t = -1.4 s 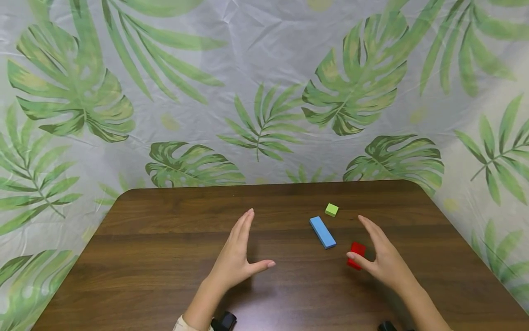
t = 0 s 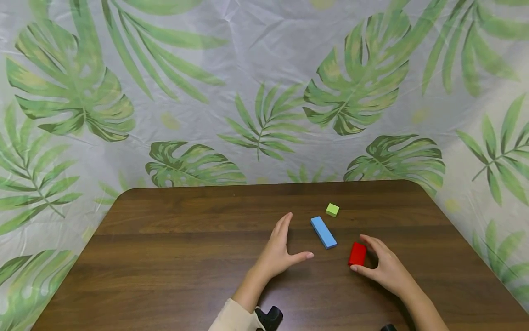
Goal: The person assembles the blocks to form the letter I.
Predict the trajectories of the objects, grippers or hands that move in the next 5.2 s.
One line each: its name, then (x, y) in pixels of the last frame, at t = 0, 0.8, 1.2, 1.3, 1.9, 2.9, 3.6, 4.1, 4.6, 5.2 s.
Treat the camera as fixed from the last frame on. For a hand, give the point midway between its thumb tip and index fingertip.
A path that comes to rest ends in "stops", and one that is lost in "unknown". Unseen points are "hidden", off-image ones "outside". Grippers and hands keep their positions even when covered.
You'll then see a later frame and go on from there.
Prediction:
long blue block: (323, 232) (323, 232) (323, 232) (323, 232) (324, 231) (319, 228) (311, 228) (303, 230) (294, 234) (285, 241)
left hand: (305, 231) (316, 231) (321, 229) (321, 228) (324, 229) (320, 227) (312, 227) (305, 228) (295, 233) (287, 238)

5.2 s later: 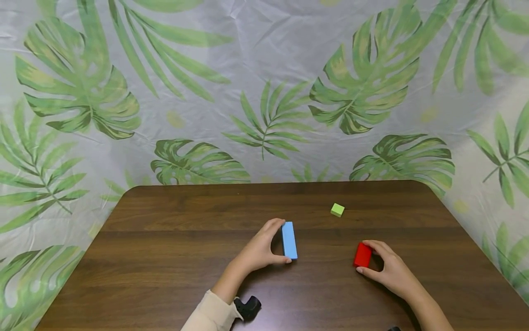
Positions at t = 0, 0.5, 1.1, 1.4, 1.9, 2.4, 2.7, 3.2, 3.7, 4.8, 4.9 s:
red block: (363, 256) (363, 256) (363, 256) (363, 256) (363, 256) (363, 256) (362, 254) (357, 250) (347, 246) (309, 251) (306, 253)
right hand: (361, 253) (361, 254) (361, 254) (361, 254) (363, 254) (364, 255) (364, 252) (359, 248) (349, 244) (312, 252) (309, 253)

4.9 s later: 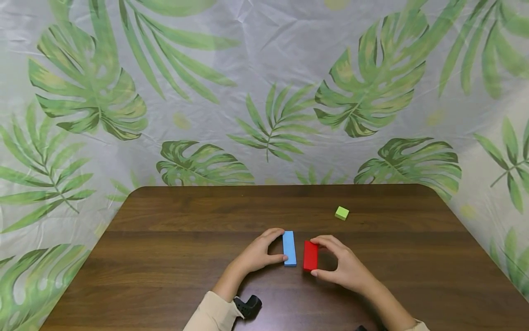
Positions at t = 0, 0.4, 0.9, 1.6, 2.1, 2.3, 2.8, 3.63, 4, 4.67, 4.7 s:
red block: (311, 256) (302, 264) (295, 275) (293, 283) stops
right hand: (313, 256) (305, 264) (298, 273) (296, 281) stops

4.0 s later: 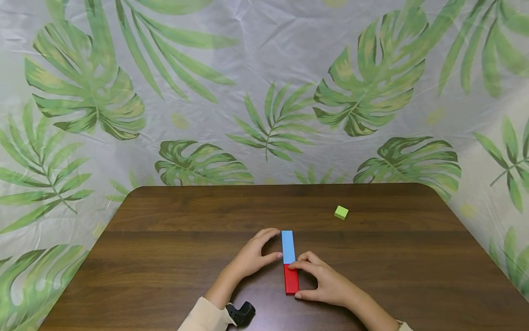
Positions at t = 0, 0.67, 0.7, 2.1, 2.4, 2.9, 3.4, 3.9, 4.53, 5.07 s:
left hand: (285, 241) (293, 260) stops

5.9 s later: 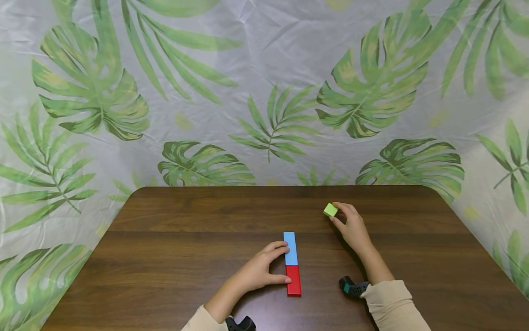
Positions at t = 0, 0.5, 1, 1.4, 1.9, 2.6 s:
small green block: (331, 211) (315, 211) (304, 212) (298, 214) (291, 219) hidden
right hand: (334, 210) (319, 210) (309, 212) (302, 213) (295, 218) unknown

